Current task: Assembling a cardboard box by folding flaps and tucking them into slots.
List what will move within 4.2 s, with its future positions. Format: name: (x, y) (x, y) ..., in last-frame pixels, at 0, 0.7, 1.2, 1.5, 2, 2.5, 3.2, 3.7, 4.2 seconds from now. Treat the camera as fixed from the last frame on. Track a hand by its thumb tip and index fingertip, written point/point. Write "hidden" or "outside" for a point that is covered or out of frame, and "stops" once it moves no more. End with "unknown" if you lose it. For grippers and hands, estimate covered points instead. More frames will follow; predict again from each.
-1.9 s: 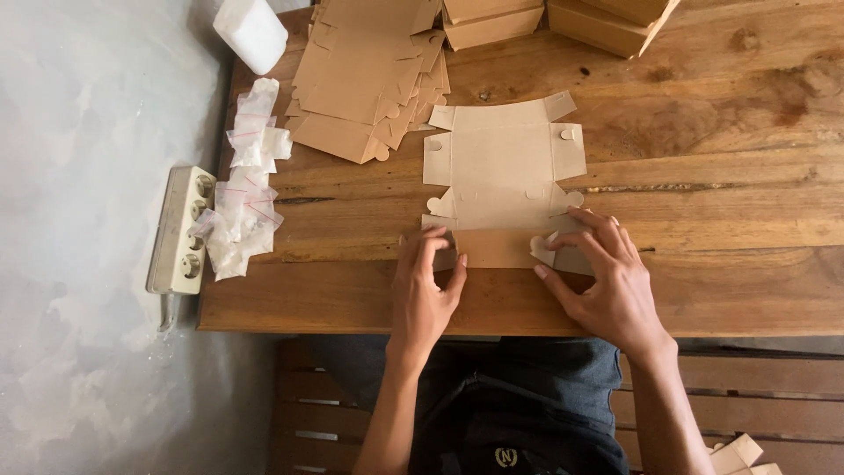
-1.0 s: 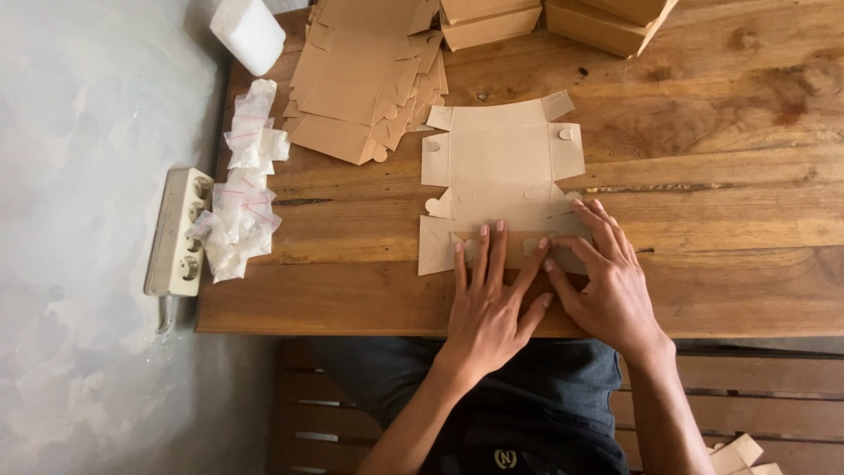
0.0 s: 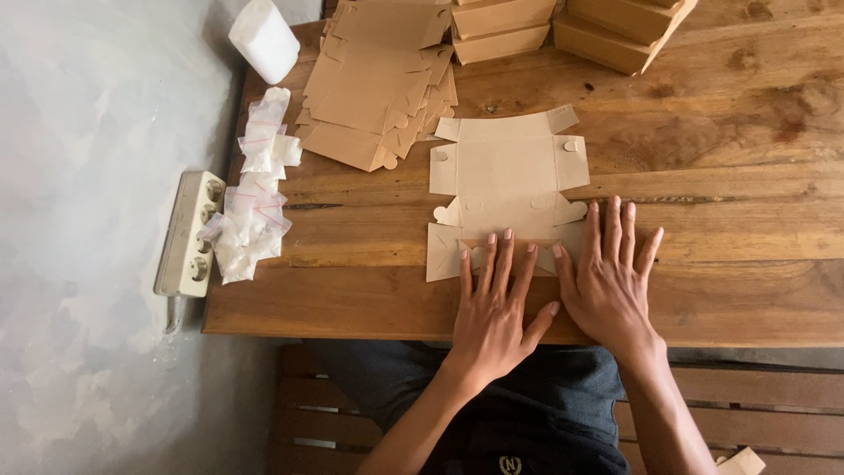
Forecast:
left hand: (560, 307)/(536, 247) (560, 307)/(535, 246) (556, 308)/(533, 246) (556, 307)/(534, 244) (561, 306)/(534, 246) (557, 308)/(533, 244) (559, 306)/(533, 246) (556, 307)/(532, 244) (492, 297)/(491, 227)
right hand: (555, 250)/(593, 208) (553, 231)/(597, 187) (549, 263)/(601, 222) (549, 263)/(604, 221) (545, 231)/(603, 188) (546, 269)/(603, 222) (558, 232)/(606, 194) (551, 259)/(606, 215) (517, 279)/(509, 225)

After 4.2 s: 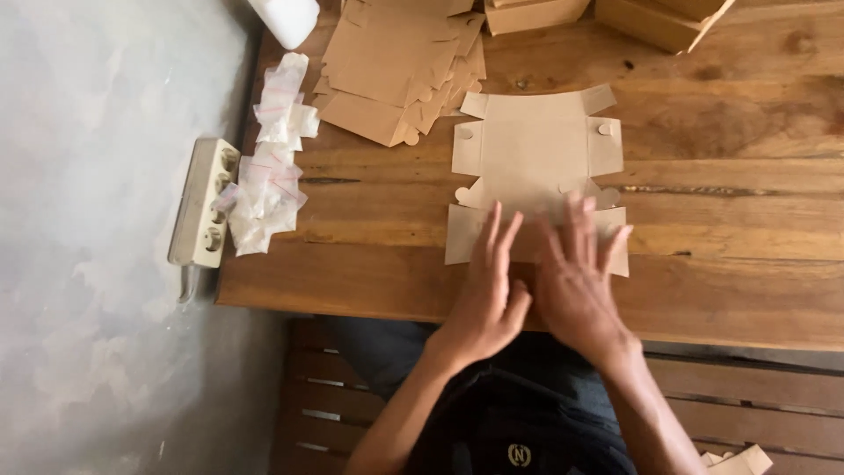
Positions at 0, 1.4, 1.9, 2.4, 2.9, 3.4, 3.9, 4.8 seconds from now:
left hand: (515, 286)/(521, 213) (487, 203)/(443, 165) (479, 245)/(438, 203) (486, 219)/(448, 180) (487, 222)/(446, 184) (482, 239)/(444, 197) (486, 213)/(441, 174) (491, 228)/(432, 192)
right hand: (541, 268)/(536, 211) (505, 274)/(501, 235) (506, 274)/(501, 240) stops

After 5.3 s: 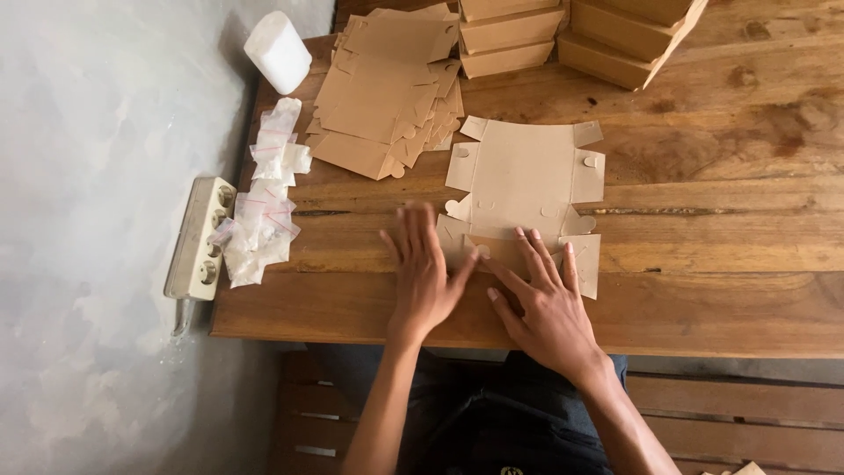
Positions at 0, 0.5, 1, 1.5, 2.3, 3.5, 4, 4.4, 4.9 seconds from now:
die-cut cardboard box blank: (520, 218) (518, 220) (516, 222) (517, 223) (497, 235) (511, 264) (525, 258) (526, 256) (509, 256)
left hand: (479, 251)/(426, 204) (460, 271)/(468, 276) (455, 293)/(484, 271) (476, 313)/(491, 302) (546, 313)/(551, 301) (497, 264)/(476, 210) (532, 279)/(512, 211) (527, 272)/(509, 209) (499, 281)/(496, 224)
right hand: (486, 293)/(482, 263) (590, 278)/(594, 244) (556, 289)/(550, 268) (638, 270)/(668, 240) (578, 283)/(611, 235) (614, 278)/(632, 240) (634, 270)/(647, 248) (637, 265)/(653, 247) (570, 290)/(558, 234)

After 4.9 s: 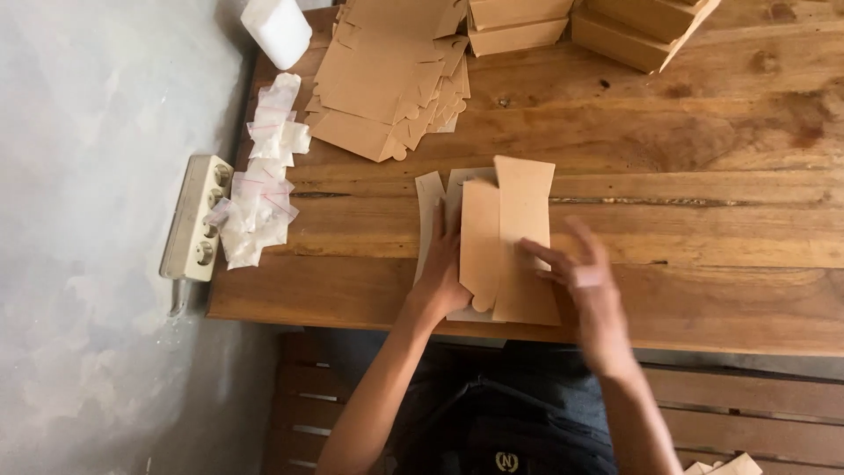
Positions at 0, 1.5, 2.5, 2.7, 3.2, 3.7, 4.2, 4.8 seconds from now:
left hand: (505, 269)/(504, 210) (495, 240)/(512, 199) (499, 239)/(510, 199) (498, 238)/(508, 199) (499, 239)/(510, 200) (498, 239)/(508, 201) (507, 242)/(512, 200) (512, 241)/(511, 200)
right hand: (582, 282)/(570, 222) (504, 265)/(518, 216) (527, 180)/(561, 138) (527, 233)/(554, 186) (541, 216)/(565, 174) (542, 191)/(568, 148) (538, 266)/(559, 216) (533, 203)/(557, 155)

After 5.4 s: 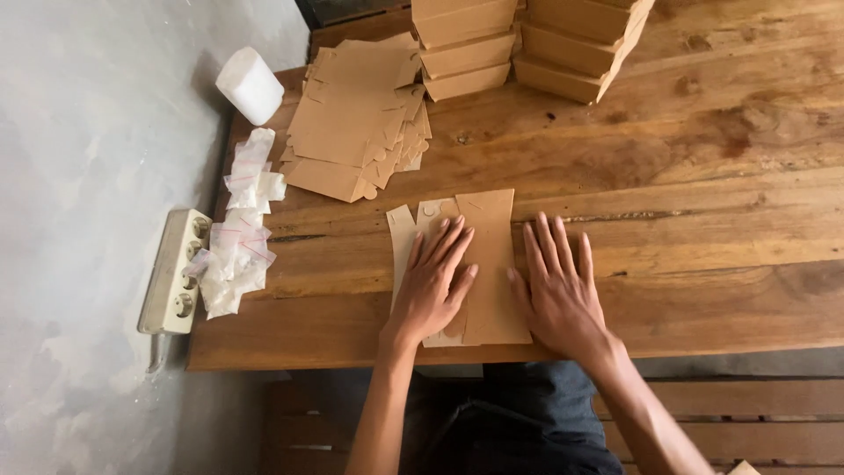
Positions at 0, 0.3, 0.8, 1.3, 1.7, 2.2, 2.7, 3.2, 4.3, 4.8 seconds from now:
die-cut cardboard box blank: (480, 270) (481, 270) (480, 269) (479, 269) (480, 269) (479, 269) (479, 268) (478, 268) (480, 267) (497, 268)
left hand: (477, 269)/(473, 229) (475, 270)/(471, 229) (476, 271)/(470, 231) (475, 271)/(472, 231) (476, 272)/(471, 232) (475, 272)/(470, 233) (476, 271)/(472, 231) (474, 270)/(470, 232) (445, 257)/(431, 239) (499, 255)/(536, 221)
right hand: (510, 275)/(526, 229) (512, 309)/(529, 255) (496, 242)/(513, 197) (500, 232)/(514, 188) (508, 290)/(523, 242) (506, 276)/(523, 229) (499, 219)/(515, 177) (506, 302)/(522, 253) (512, 274)/(510, 242) (530, 300)/(542, 228)

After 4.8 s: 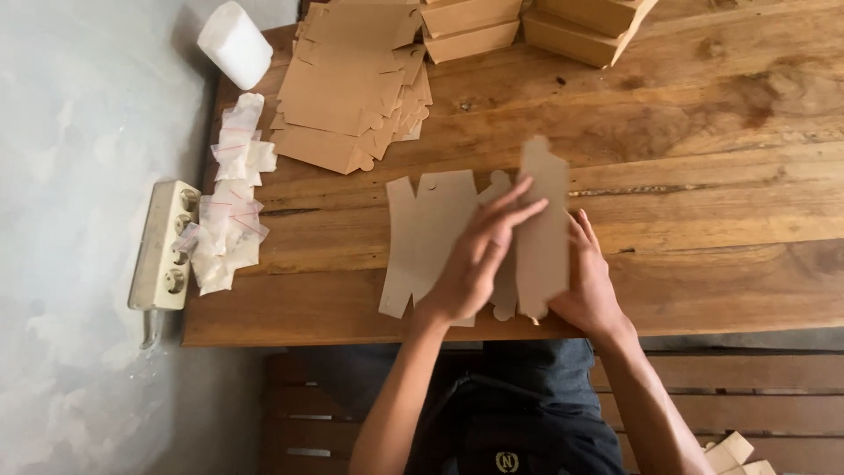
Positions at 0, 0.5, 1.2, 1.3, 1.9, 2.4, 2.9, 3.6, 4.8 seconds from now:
die-cut cardboard box blank: (501, 247) (513, 248) (502, 247) (500, 250) (503, 248) (504, 249) (517, 250) stops
left hand: (505, 234)/(545, 198) (557, 285)/(564, 227) (512, 249)/(512, 205) (459, 248)/(450, 211) (438, 295)/(387, 248) (409, 291)/(407, 269) (478, 309)/(493, 262) (520, 303)/(518, 271) (505, 242)/(469, 201)
right hand: (534, 279)/(549, 204) (648, 216)/(617, 206) (633, 240)/(624, 195) (631, 242)/(631, 199) (493, 287)/(502, 229) (497, 289)/(485, 242) (512, 301)/(509, 264) (636, 248)/(615, 202) (515, 280)/(506, 235)

